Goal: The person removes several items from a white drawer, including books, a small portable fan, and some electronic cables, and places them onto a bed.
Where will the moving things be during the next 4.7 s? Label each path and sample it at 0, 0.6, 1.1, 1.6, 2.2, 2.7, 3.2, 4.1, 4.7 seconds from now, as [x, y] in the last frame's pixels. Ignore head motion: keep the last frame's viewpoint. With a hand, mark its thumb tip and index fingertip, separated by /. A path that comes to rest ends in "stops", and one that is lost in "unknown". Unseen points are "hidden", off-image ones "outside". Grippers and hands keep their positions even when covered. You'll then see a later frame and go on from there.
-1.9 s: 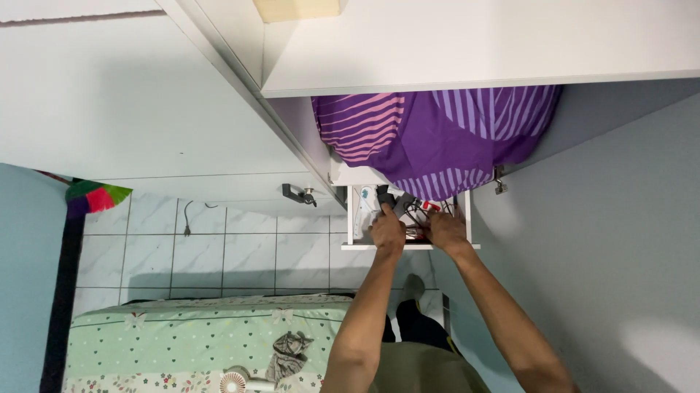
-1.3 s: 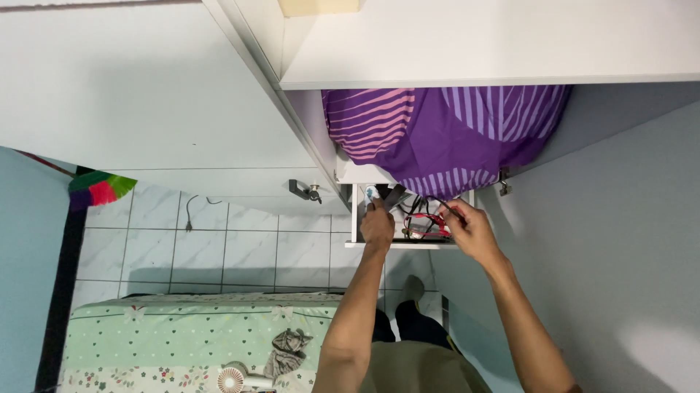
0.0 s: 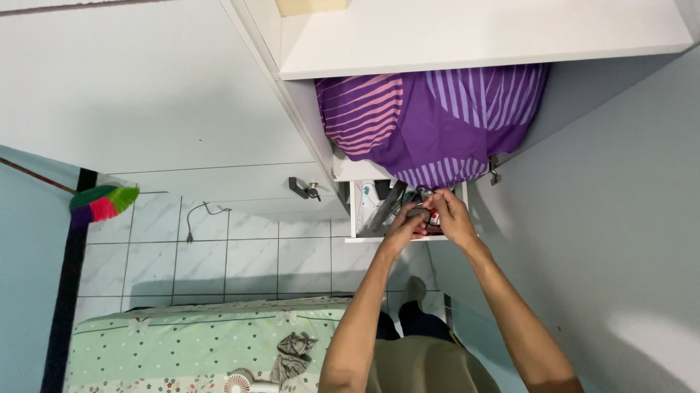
red cable: [429, 216] [419, 218] [426, 220] [416, 220] [413, 217] [409, 222] [408, 221] [410, 217] [421, 226]
left hand: [423, 213]/[415, 204] [431, 225]/[422, 212] [421, 228]/[411, 232] [422, 211]/[410, 216] [413, 212]/[410, 216] [403, 204]/[399, 209] [392, 194]/[393, 192] [406, 216]/[397, 185] [419, 218]/[412, 211]
right hand: [436, 192]/[427, 202] [424, 211]/[420, 214] [425, 217]/[429, 204] [419, 216]/[426, 218] [417, 204]/[421, 215] [415, 215]/[421, 211] [419, 211]/[420, 212] [410, 205]/[408, 210] [426, 212]/[422, 198]

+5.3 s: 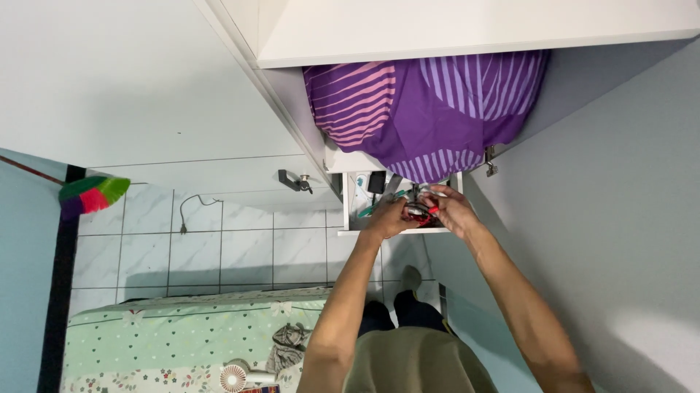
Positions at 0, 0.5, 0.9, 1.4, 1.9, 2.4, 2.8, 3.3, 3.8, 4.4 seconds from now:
left hand: [420, 224]/[410, 215] [415, 210]/[414, 210] [412, 208]/[410, 198] [417, 207]/[412, 214] [410, 194]/[413, 193] [409, 200]/[410, 191] [410, 198]/[414, 201] [402, 196]/[402, 202] [404, 192]/[402, 188] [403, 187]/[403, 189]
right hand: [437, 206]/[429, 186] [426, 197]/[422, 195] [420, 207]/[420, 205] [415, 203]/[413, 207] [416, 202]/[418, 211] [416, 196]/[414, 194] [416, 191]/[414, 197] [422, 195]/[420, 188] [414, 196]/[411, 199] [414, 195]/[413, 199]

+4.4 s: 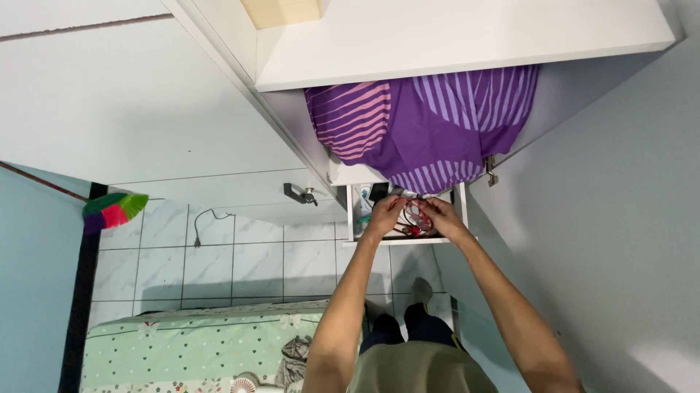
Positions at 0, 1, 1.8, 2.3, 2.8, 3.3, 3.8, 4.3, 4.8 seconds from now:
left hand: [407, 199]/[407, 201] [407, 205]/[404, 196] [403, 199]/[408, 211] [406, 204]/[409, 212] [413, 210]/[412, 220] [409, 206]/[408, 211] [405, 210]/[410, 212] [391, 199]/[395, 201] [386, 205]/[399, 201]
right hand: [418, 207]/[417, 211] [421, 213]/[417, 208] [423, 215]/[422, 200] [415, 221]/[409, 207] [410, 217]/[413, 227] [420, 203]/[416, 207] [415, 222]/[417, 217] [440, 215]/[437, 204] [418, 228]/[417, 223]

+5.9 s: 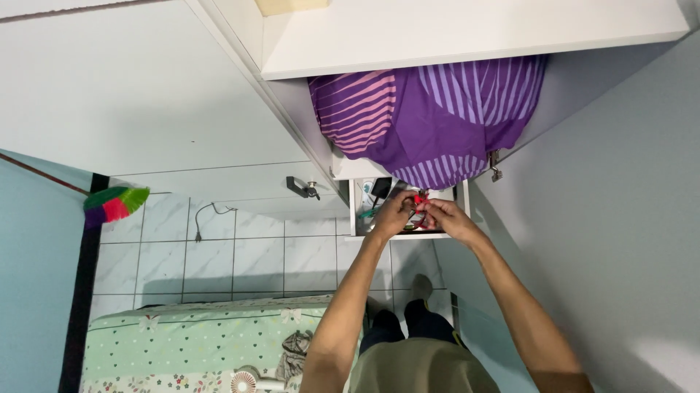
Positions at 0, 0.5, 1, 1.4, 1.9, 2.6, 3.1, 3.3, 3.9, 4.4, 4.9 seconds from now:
red cable: [420, 209] [417, 212] [414, 209] [418, 201] [398, 202] [369, 192] [390, 199] [384, 202] [367, 190] [401, 196] [448, 191]
left hand: [408, 203]/[418, 195] [413, 201]/[416, 204] [411, 206]/[415, 201] [418, 207]/[417, 219] [388, 191]/[385, 193] [363, 167]/[362, 162] [385, 177]/[385, 173] [376, 174]/[375, 171] [353, 164]/[353, 161] [382, 194]/[385, 194] [396, 209]/[397, 200]
right hand: [427, 204]/[424, 215] [414, 219]/[416, 225] [417, 208]/[412, 202] [416, 199]/[419, 206] [420, 212]/[415, 214] [443, 198]/[436, 198] [414, 231]/[412, 229] [408, 233]/[407, 234] [421, 217]/[419, 222] [443, 191]/[441, 210] [492, 185]/[476, 195]

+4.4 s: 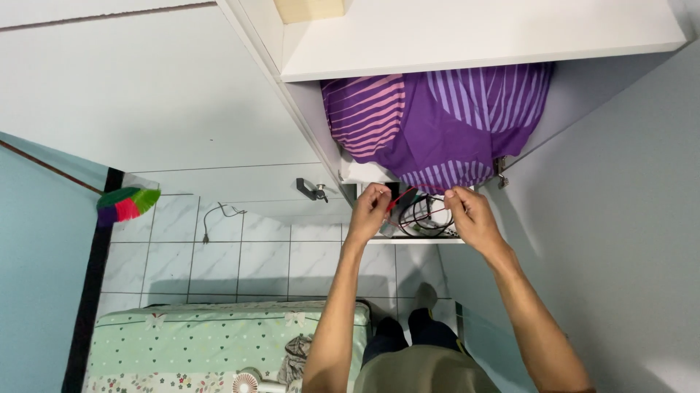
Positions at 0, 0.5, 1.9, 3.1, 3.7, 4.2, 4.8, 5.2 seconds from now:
red cable: [407, 196] [453, 192] [436, 159] [401, 227] [415, 233] [413, 251] [421, 271] [394, 286]
left hand: [388, 195]/[391, 195] [402, 210]/[403, 202] [417, 220]/[423, 195] [382, 191]/[383, 206] [406, 215]/[407, 231] [409, 252]/[414, 251] [411, 254]/[414, 253] [377, 287]/[377, 283]
right hand: [448, 192]/[446, 211] [496, 184]/[480, 195] [460, 189]/[453, 211] [425, 205]/[422, 224] [434, 207]/[433, 229] [411, 233]/[404, 239] [404, 243]/[392, 244] [387, 277]/[386, 284]

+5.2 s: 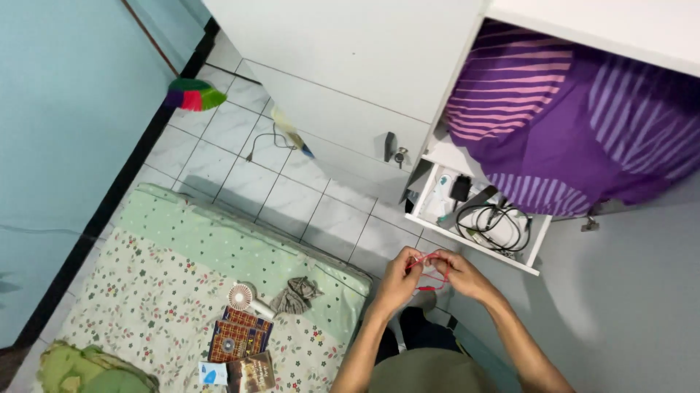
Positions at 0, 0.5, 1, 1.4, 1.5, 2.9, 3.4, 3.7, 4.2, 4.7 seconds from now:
red cable: [430, 272] [328, 306] [271, 353] [273, 349] [275, 348] [271, 329] [271, 329] [271, 329] hidden hidden
left hand: [419, 264]/[421, 261] [325, 331]/[318, 317] [260, 359]/[269, 361] [269, 368]/[273, 373] [270, 368]/[274, 373] [264, 324]/[269, 326] [423, 235]/[427, 235] [455, 222]/[452, 215] [451, 232]/[446, 227] [465, 227]/[461, 210]
right hand: [433, 260]/[429, 266] [324, 304]/[336, 298] [244, 361]/[255, 362] [259, 347]/[265, 351] [264, 344]/[272, 347] [308, 270]/[311, 265] [453, 231]/[452, 237] [481, 225]/[495, 211] [475, 232]/[478, 225] [486, 223]/[485, 231]

